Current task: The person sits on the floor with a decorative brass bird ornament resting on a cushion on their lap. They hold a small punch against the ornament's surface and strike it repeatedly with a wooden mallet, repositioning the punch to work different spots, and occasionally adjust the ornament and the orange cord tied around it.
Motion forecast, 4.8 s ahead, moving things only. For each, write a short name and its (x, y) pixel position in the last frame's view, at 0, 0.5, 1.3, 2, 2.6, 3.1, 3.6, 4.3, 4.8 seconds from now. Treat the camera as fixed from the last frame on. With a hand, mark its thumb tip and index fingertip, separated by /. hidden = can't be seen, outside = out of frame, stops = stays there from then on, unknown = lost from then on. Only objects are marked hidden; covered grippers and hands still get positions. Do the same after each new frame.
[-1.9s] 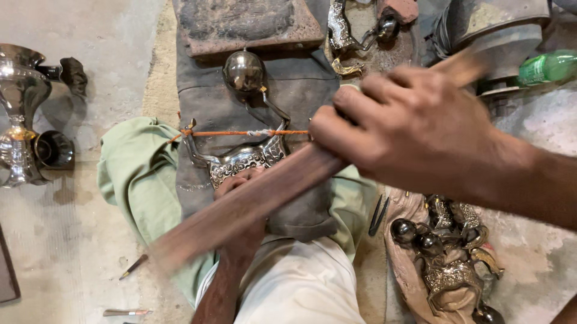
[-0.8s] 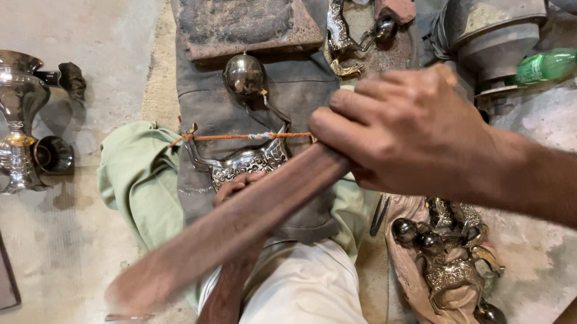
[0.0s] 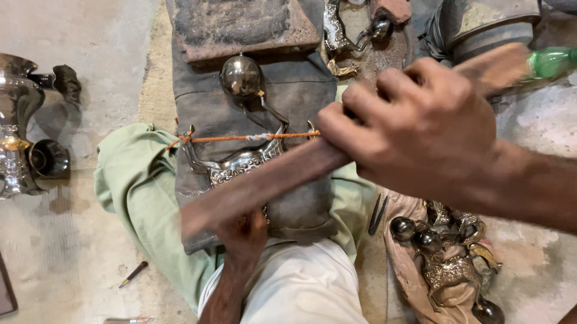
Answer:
flat wooden mallet stick: (356, 140) (330, 160) (374, 139) (374, 169) (368, 122) (369, 143) (357, 144) (359, 189) (359, 196)
dark metal punch: hidden hidden (138, 161) (275, 132) (260, 161) (247, 184) (268, 175) (297, 163) (297, 165)
left hand: (258, 207)/(254, 196) (259, 204)/(249, 195) (168, 159)/(133, 136) (275, 151)/(280, 118) (266, 158)/(260, 149) (265, 168)/(247, 159) (234, 160)/(210, 147) (272, 166)/(308, 153) (272, 168)/(306, 155)
right hand: (333, 131)/(351, 115) (346, 149)/(342, 127) (370, 185)/(382, 157) (367, 198)/(382, 168) (388, 136)/(375, 88) (378, 140)/(348, 108) (395, 157)/(385, 117) (331, 229)/(339, 209) (333, 235)/(332, 213)

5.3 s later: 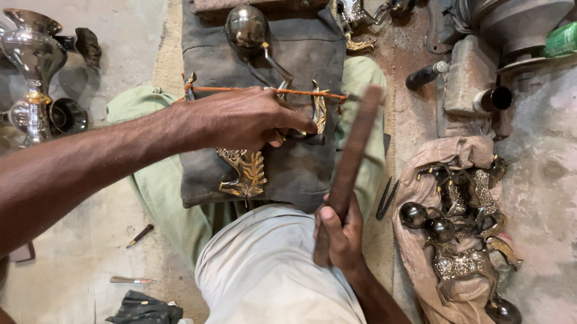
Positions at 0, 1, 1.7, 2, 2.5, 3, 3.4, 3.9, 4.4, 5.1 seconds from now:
flat wooden mallet stick: (347, 176) (342, 201) (374, 184) (342, 173) (328, 132) (282, 155) (279, 158) (290, 146) (296, 143) (266, 168)
dark metal punch: (303, 138) (304, 139) (305, 141) (304, 139) (223, 145) hidden hidden hidden hidden (232, 162)
left hand: (278, 142)/(314, 129) (282, 146)/(314, 133) (281, 142)/(316, 134) (281, 144)/(312, 133) (246, 148)/(223, 136) (245, 168)/(229, 135) (248, 165)/(231, 144) (234, 163)/(233, 143) (250, 177)/(226, 147) (248, 175)/(231, 148)
right hand: (325, 211)/(326, 201) (322, 217)/(320, 212) (336, 214)/(335, 199) (327, 213)/(333, 190) (351, 163)/(361, 135) (318, 151)/(292, 117) (313, 143)/(281, 117) (304, 137)/(267, 115) (292, 133)/(261, 111) (281, 149)/(254, 129)

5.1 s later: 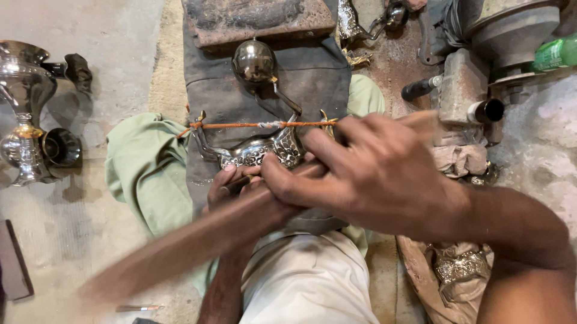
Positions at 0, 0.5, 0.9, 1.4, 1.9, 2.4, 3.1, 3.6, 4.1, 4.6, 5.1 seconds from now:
flat wooden mallet stick: (279, 200) (304, 174) (328, 104) (372, 155) (371, 157) (381, 170) (433, 176) (394, 194) (402, 207) (403, 204) (404, 218)
dark metal punch: (236, 184) (184, 186) (135, 187) (283, 106) (308, 142) (315, 156) (327, 158) (329, 162) (330, 164) (333, 170) (334, 173)
left hand: (253, 196)/(234, 170) (258, 193)/(239, 173) (165, 189)/(115, 169) (285, 144)/(287, 102) (292, 157)/(318, 128) (302, 167)/(330, 142) (309, 170)/(341, 147) (311, 170)/(341, 151) (307, 170)/(344, 155) (307, 172)/(342, 160) (306, 173)/(344, 165)
right hand: (292, 179)/(266, 163) (315, 158)/(298, 135) (372, 133)/(367, 98) (354, 182)/(367, 169) (358, 190)/(370, 169) (375, 196)/(392, 171) (393, 198)/(409, 180) (381, 216)/(401, 197) (372, 223)/(385, 219) (379, 221)/(405, 203) (371, 219)/(384, 221)

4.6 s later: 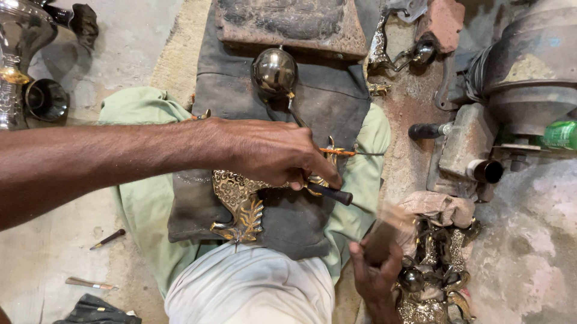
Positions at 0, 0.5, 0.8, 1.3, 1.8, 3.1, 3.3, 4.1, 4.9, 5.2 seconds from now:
flat wooden mallet stick: (383, 236) (381, 250) (375, 235) (374, 228) (393, 235) (365, 233) (414, 260) (377, 236) (369, 131) (363, 129)
dark metal punch: (326, 192) (326, 195) (324, 194) (325, 189) (324, 189) (323, 194) (323, 195) (319, 197) (243, 84) (214, 64)
engraved brass animal ornament with ball: (251, 184) (251, 184) (251, 184) (251, 184) (251, 184) (251, 184) (251, 184) (251, 184) (252, 172) (254, 171)
left hand: (299, 188)/(338, 184) (298, 189)/(338, 189) (299, 190)/(339, 189) (296, 184)/(336, 182) (294, 184)/(335, 182) (294, 187)/(339, 190) (294, 187)/(338, 190) (291, 185)/(331, 193) (250, 108)/(244, 75) (230, 80)/(214, 49)
right hand: (357, 248)/(386, 236) (349, 243)/(361, 248) (350, 244)/(376, 231) (351, 243)/(375, 229) (358, 247)/(383, 233) (349, 243)/(364, 236) (357, 245)/(375, 236) (351, 244)/(377, 236) (332, 153)/(353, 146) (330, 146)/(352, 135)

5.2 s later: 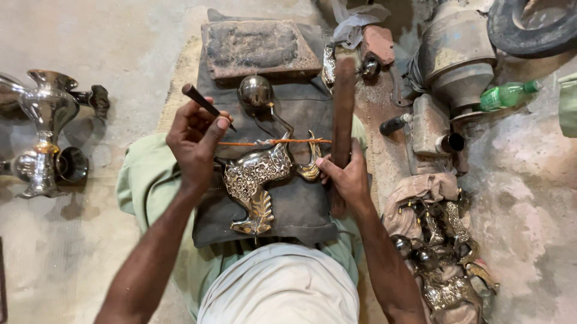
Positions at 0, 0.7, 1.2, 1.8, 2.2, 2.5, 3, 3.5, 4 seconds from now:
flat wooden mallet stick: (342, 137) (338, 136) (338, 140) (322, 79) (331, 104) (318, 104) (344, 81) (354, 136) (356, 187)
dark metal punch: (208, 107) (275, 124) (262, 151) (237, 157) (219, 161) (229, 178) (206, 123) (282, 151) (306, 166)
orange cord: (265, 142) (265, 142) (276, 150) (254, 124) (262, 143) (257, 144) (266, 131) (313, 133) (313, 133)
left hand: (223, 117)/(207, 96) (274, 150)/(275, 124) (245, 167)/(253, 152) (230, 141)/(244, 126) (220, 146)/(227, 134) (220, 185)/(228, 167) (211, 156)/(215, 124) (288, 168)/(302, 139) (283, 181)/(310, 158)
right hand: (318, 158)/(334, 145) (330, 178)/(346, 158) (330, 179)/(339, 156) (306, 111)/(310, 77) (320, 149)/(321, 113) (311, 148)/(311, 114) (339, 123)/(336, 82) (345, 179)/(359, 152) (346, 220)/(359, 191)

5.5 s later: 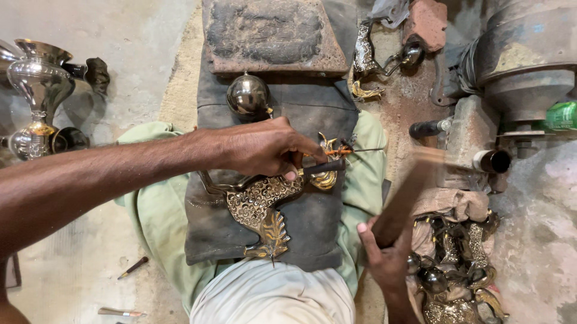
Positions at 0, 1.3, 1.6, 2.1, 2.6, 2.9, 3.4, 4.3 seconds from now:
flat wooden mallet stick: (404, 202) (399, 221) (415, 226) (418, 235) (426, 232) (494, 250) (420, 233) (429, 238)
dark metal punch: (320, 168) (342, 171) (342, 190) (347, 193) (348, 186) (348, 188) (346, 190) (345, 193)
left hand: (295, 183)/(327, 158) (318, 186)/(351, 164) (322, 198)/(352, 183) (322, 192)/(343, 185) (324, 192)/(350, 179) (325, 190)/(352, 177) (323, 191)/(348, 180) (323, 189)/(338, 178)
right hand: (368, 224)/(394, 204) (374, 248)/(401, 225) (394, 252)/(425, 229) (410, 260)/(439, 236) (414, 258)/(442, 237) (430, 253)/(466, 239) (407, 260)/(437, 242) (409, 258)/(447, 240)

